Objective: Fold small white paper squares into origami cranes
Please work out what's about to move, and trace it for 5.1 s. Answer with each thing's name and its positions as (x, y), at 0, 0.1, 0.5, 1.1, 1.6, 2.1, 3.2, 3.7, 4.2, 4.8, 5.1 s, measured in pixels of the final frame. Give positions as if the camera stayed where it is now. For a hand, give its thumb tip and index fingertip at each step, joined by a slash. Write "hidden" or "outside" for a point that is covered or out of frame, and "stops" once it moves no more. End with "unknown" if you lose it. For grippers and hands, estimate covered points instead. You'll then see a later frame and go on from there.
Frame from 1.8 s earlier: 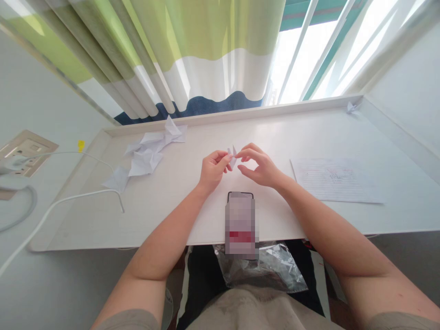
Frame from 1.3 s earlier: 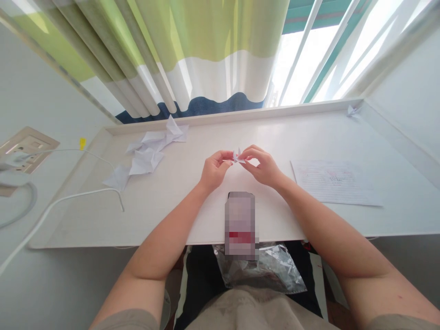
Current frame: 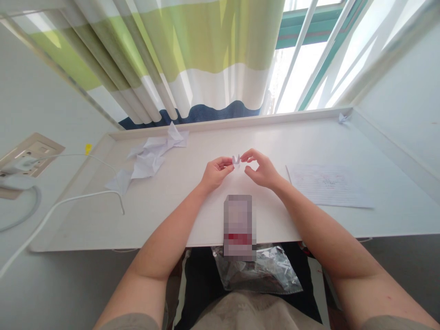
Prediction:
small white origami crane: (237, 162) (237, 161) (240, 162) (328, 135) (366, 126) (367, 128) hidden (356, 131) stops
creased white paper square: (146, 164) (146, 164) (146, 164) (146, 164) (146, 164) (146, 164) (146, 164) (149, 167) (237, 155) (239, 165) (238, 166)
left hand: (237, 167)/(234, 162) (237, 167)/(234, 162) (237, 162)/(238, 158) (322, 132)/(321, 135) (354, 124)/(354, 127) (358, 126)/(353, 128) (149, 178)/(152, 174) (141, 172)/(137, 168) (229, 156)/(233, 154) (230, 162)/(234, 162) (233, 167)/(236, 164)
right hand: (244, 167)/(240, 162) (244, 163)/(241, 158) (242, 163)/(244, 166) (322, 134)/(323, 136) (366, 132)/(367, 128) (359, 134)/(361, 129) (187, 165)/(187, 162) (157, 169)/(157, 173) (244, 156)/(244, 151) (251, 160)/(245, 164) (250, 166)/(238, 169)

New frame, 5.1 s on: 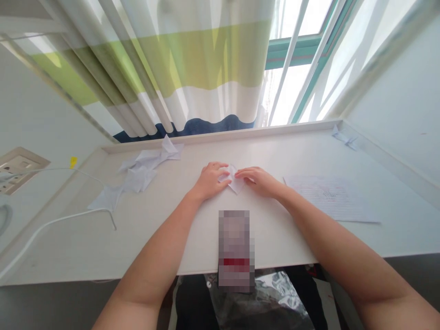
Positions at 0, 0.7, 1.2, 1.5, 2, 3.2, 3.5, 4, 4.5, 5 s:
creased white paper square: (234, 179) (236, 179) (236, 174) (236, 172) (233, 172) (233, 168) (234, 169) (239, 177) (238, 175) (235, 175)
left hand: (228, 180)/(231, 177) (226, 182)/(236, 183) (229, 182)/(233, 182) (226, 176)/(229, 168) (228, 175)/(235, 171) (225, 170)/(224, 163) (227, 176)/(229, 164) (236, 191)/(239, 184) (230, 187)/(234, 180) (228, 187)/(231, 179)
right hand: (246, 179)/(234, 181) (240, 189)/(233, 181) (244, 179)/(238, 180) (241, 173)/(243, 180) (242, 174)/(231, 172) (241, 168)/(243, 160) (243, 171)/(241, 166) (251, 171)/(241, 167) (249, 180)/(240, 177) (246, 178)/(239, 179)

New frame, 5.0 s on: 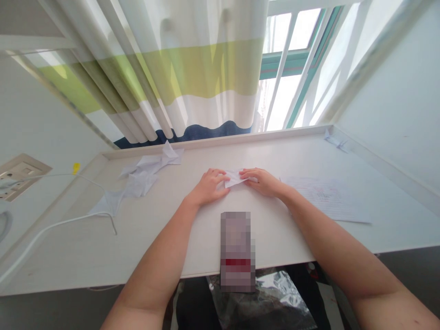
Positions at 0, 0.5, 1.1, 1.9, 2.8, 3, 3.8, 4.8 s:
left hand: (228, 190)/(231, 182) (223, 179)/(223, 183) (225, 181)/(235, 176) (212, 172)/(212, 177) (228, 182)/(230, 172) (228, 183)/(229, 174) (234, 193)/(235, 179) (232, 190)/(231, 178)
right hand: (245, 181)/(238, 182) (241, 175)/(246, 181) (236, 184)/(231, 177) (239, 186)/(238, 174) (242, 176)/(239, 169) (244, 174)/(241, 172) (247, 180)/(235, 177) (241, 185)/(236, 183)

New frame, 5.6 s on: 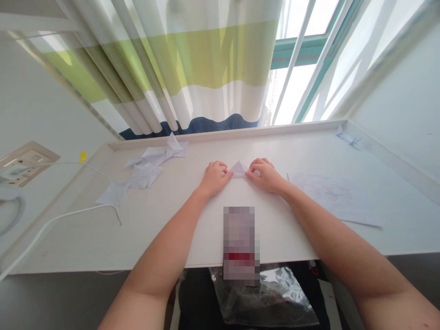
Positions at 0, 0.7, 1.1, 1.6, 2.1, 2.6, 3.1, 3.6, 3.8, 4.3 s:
left hand: (232, 173)/(229, 177) (231, 172)/(227, 170) (223, 173)/(224, 166) (239, 187)/(243, 175) (238, 186)/(242, 176) (239, 186)/(239, 173) (226, 176)/(228, 168) (229, 175)/(232, 164) (230, 174)/(234, 169) (230, 174)/(233, 177)
right hand: (246, 173)/(250, 178) (232, 186)/(228, 170) (237, 189)/(237, 166) (239, 188)/(238, 166) (245, 186)/(244, 164) (242, 188)/(241, 167) (247, 173)/(245, 166) (244, 176)/(243, 172) (243, 175)/(245, 177) (242, 176)/(235, 164)

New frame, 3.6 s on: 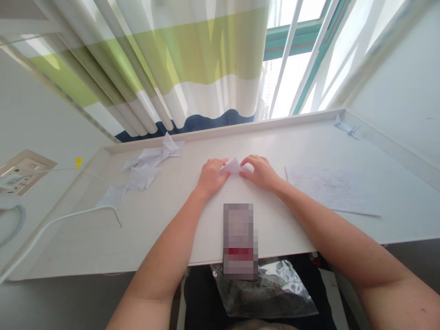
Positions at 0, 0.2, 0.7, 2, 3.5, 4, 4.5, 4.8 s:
left hand: (226, 172)/(229, 161) (227, 171)/(231, 166) (227, 171)/(231, 174) (222, 172)/(223, 173) (221, 172)/(219, 173) (222, 173)/(232, 168) (225, 184)/(226, 168) (231, 185)/(233, 172)
right hand: (242, 172)/(240, 169) (240, 172)/(242, 173) (239, 173)/(231, 161) (251, 168)/(249, 172) (246, 167)/(247, 168) (241, 183)/(229, 172) (241, 190)/(234, 170) (242, 189)/(235, 171)

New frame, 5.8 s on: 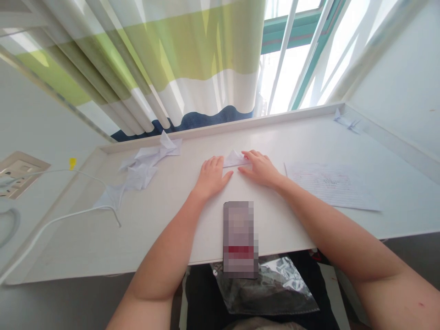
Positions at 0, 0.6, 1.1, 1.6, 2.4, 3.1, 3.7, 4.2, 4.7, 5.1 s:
left hand: (230, 172)/(224, 159) (229, 169)/(229, 158) (234, 166)/(229, 152) (234, 160)/(229, 157) (231, 160)/(226, 155) (233, 157)/(233, 156) (234, 163)/(230, 150) (234, 164)/(230, 157) stops
right hand: (240, 168)/(239, 155) (241, 165)/(242, 166) (244, 154)/(248, 153) (242, 154)/(241, 151) (242, 159)/(240, 151) (242, 158)/(243, 149) (242, 158)/(242, 150) (238, 161)/(238, 156) (239, 162)/(236, 159) (239, 167)/(234, 157)

